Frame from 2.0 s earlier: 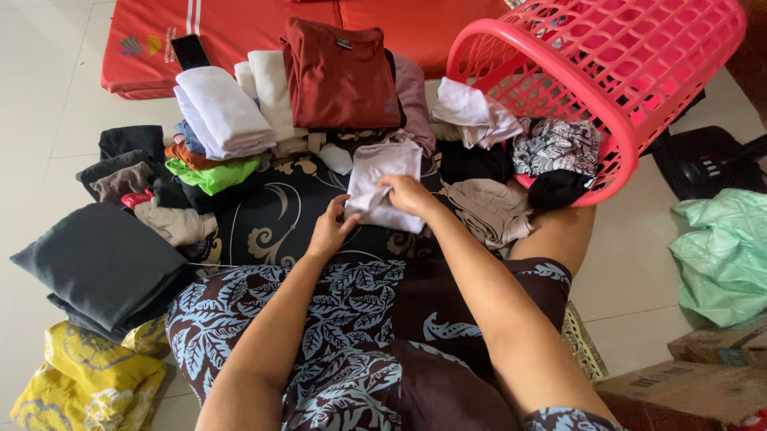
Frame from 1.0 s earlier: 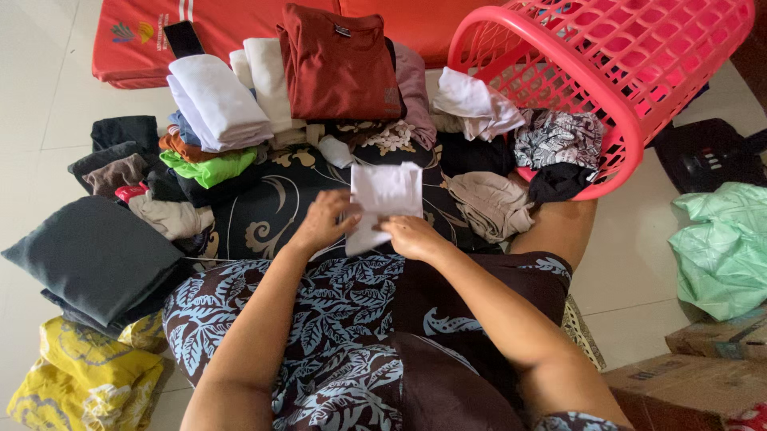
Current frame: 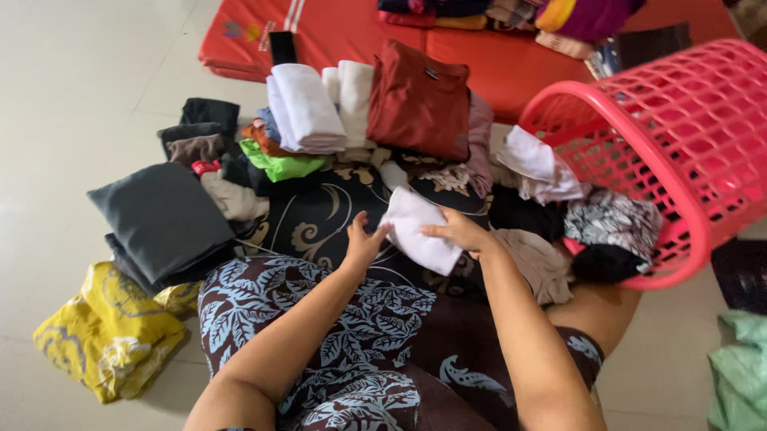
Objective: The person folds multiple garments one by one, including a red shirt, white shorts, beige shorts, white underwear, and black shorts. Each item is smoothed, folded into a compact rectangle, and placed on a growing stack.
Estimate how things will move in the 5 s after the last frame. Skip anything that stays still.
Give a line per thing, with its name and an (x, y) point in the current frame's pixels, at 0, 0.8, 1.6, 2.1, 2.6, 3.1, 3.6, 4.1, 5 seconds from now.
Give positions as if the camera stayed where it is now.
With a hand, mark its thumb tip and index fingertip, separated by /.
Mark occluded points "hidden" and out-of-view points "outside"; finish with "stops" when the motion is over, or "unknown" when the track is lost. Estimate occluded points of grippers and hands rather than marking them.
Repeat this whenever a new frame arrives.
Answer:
small white garment: (419, 230) (290, 80) stops
beige drawstring shorts: (536, 263) (536, 263) (536, 263) (525, 233) (517, 194) (357, 208) (372, 214) (397, 209) (395, 206)
left hand: (387, 226)/(367, 213) (323, 110)/(309, 77) (454, 182)/(469, 163) (479, 229)/(484, 226) (451, 166)/(462, 156) (293, 164)/(294, 152) (319, 190)/(305, 163) (319, 179)/(305, 169) (305, 219)/(306, 209)
right hand: (423, 232)/(420, 213) (336, 109)/(333, 95) (455, 186)/(465, 169) (479, 246)/(487, 232) (505, 207)/(526, 182) (349, 247)/(357, 214) (444, 193)/(448, 186) (517, 208)/(539, 192) (459, 256)/(447, 248)

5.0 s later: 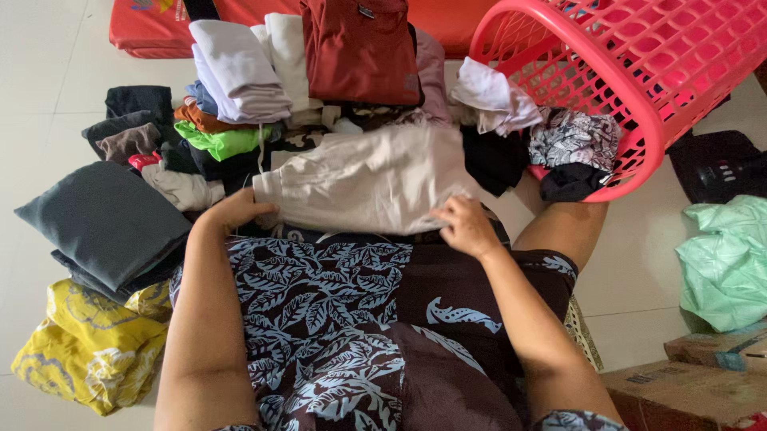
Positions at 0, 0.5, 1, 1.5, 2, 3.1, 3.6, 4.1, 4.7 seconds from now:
beige drawstring shorts: (366, 182) (385, 190) (370, 196) (380, 196) (380, 201) (377, 213) (380, 224) (381, 203) (367, 205)
left hand: (278, 208)/(278, 198) (308, 207)/(311, 200) (274, 232)/(284, 227) (280, 217)/(278, 215) (278, 204)/(264, 201) (296, 170)/(298, 161) (335, 196)/(327, 189) (331, 164)/(334, 142) (411, 215)/(397, 180)
right hand: (440, 224)/(427, 217) (356, 190)/(338, 152) (442, 264)/(445, 249) (475, 222)/(474, 197) (474, 197)/(473, 177) (461, 184)/(463, 176) (461, 209)/(483, 182) (476, 186)/(482, 183) (460, 208)/(471, 194)

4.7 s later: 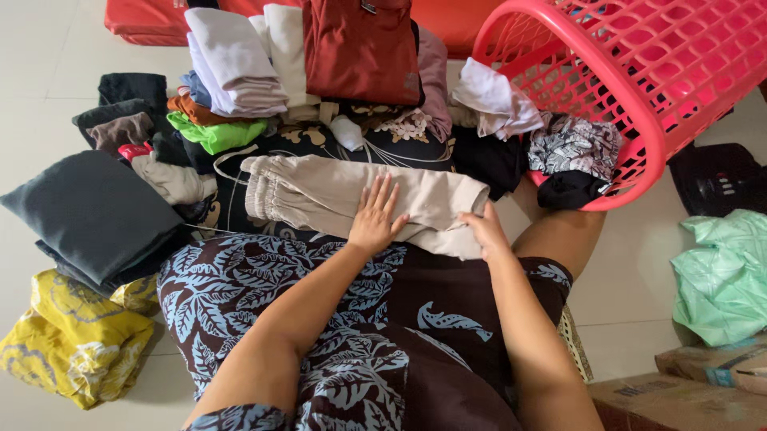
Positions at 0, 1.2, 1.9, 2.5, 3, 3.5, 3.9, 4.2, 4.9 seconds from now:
beige drawstring shorts: (366, 204) (378, 149) (373, 205) (391, 148) (366, 42) stops
white undershirt: (495, 98) (495, 98) (495, 98) (495, 98) (495, 98) (495, 98) (502, 87) (482, 92) (482, 128)
left hand: (410, 215)/(397, 180) (375, 191)/(378, 197) (368, 205)/(335, 172) (365, 154)/(364, 132) (369, 70)/(364, 39) (368, 85)/(364, 62) (461, 123)/(477, 92) (474, 132)/(496, 105) (470, 125)/(463, 107)
right hand: (459, 210)/(471, 197) (413, 141)/(410, 135) (387, 225)/(391, 207) (415, 173)/(429, 143) (378, 75)/(383, 46) (376, 92)/(378, 63) (479, 109)/(505, 84) (496, 133)/(515, 110) (500, 135)/(505, 113)

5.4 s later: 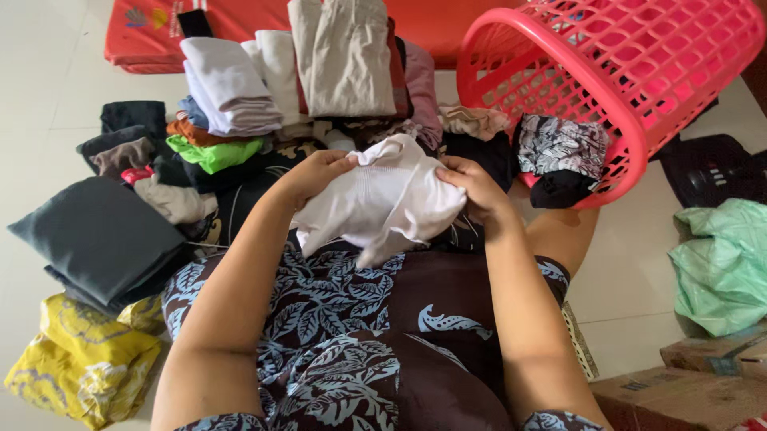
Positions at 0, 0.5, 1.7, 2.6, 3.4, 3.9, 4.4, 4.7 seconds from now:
white undershirt: (381, 200) (368, 199) (373, 195) (373, 187) (363, 192) (373, 202) (367, 181) (362, 179)
left hand: (354, 160)/(359, 167) (325, 184)/(312, 171) (329, 166)/(339, 153) (310, 184)/(312, 173) (283, 208)/(284, 210) (342, 186)/(339, 168) (307, 147)/(299, 129) (358, 237)/(367, 188)
right hand: (442, 173)/(432, 169) (416, 196)/(436, 181) (450, 166)/(444, 153) (442, 182)/(440, 176) (429, 200)/(425, 193) (404, 192)/(401, 171) (436, 144)/(439, 126) (397, 234)/(384, 185)

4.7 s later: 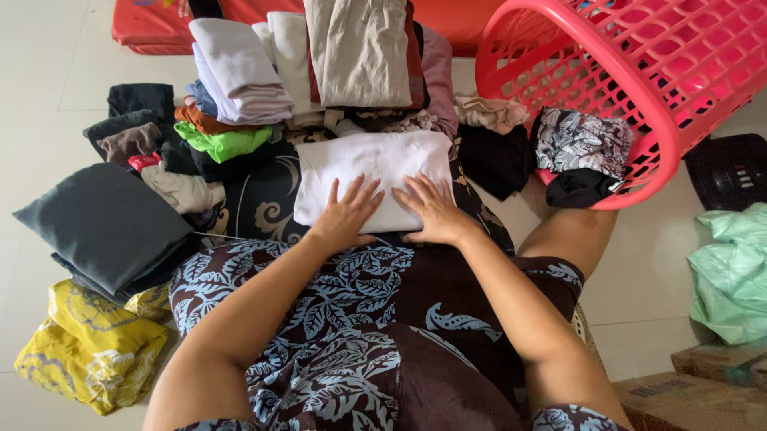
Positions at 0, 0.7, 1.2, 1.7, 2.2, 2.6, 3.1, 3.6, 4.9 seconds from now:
white undershirt: (374, 180) (422, 199) (399, 184) (399, 178) (399, 167) (398, 168) (392, 198) (396, 171) (360, 169)
left hand: (369, 239)/(380, 189) (388, 201)/(384, 187) (364, 220)/(346, 197) (374, 223)/(377, 208) (357, 185)/(353, 177) (356, 179)/(350, 180) (348, 208)/(342, 178) (364, 169)/(352, 143) (377, 193)/(368, 186)
right hand: (409, 236)/(397, 187) (459, 118)/(456, 98) (361, 263)/(364, 219) (407, 228)/(392, 224) (412, 165)/(402, 146) (395, 211)/(388, 172) (406, 247)/(397, 229) (424, 161)/(425, 153) (382, 197)/(390, 184)

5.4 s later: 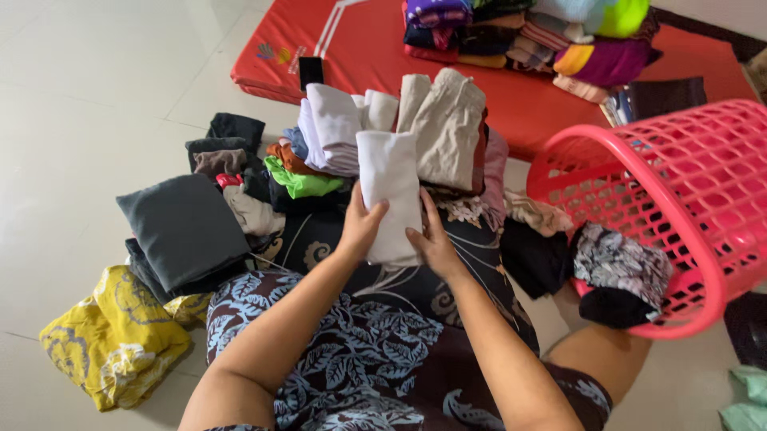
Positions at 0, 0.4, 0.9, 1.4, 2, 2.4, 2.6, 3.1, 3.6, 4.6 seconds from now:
white undershirt: (389, 194) (346, 103) (338, 106) stops
cream undergarment: (537, 214) (537, 214) (537, 214) (534, 195) (518, 201) (501, 232) (487, 226) (447, 239) (436, 221) (437, 242)
left hand: (385, 201)/(371, 176) (360, 131)/(354, 100) (373, 154)/(378, 135) (503, 226)/(516, 207) (513, 227)/(510, 219) (490, 241)/(480, 232) (467, 223)/(463, 217) (430, 196)/(445, 201) (383, 220)/(384, 223) (387, 221)/(388, 208)
right hand: (409, 225)/(420, 191) (374, 142)/(379, 121) (384, 172)/(388, 149) (518, 213)/(531, 202) (525, 224)/(525, 219) (485, 264)/(495, 261) (481, 257)/(486, 256) (487, 240)/(463, 222) (506, 245)/(500, 251) (487, 262)/(479, 255)

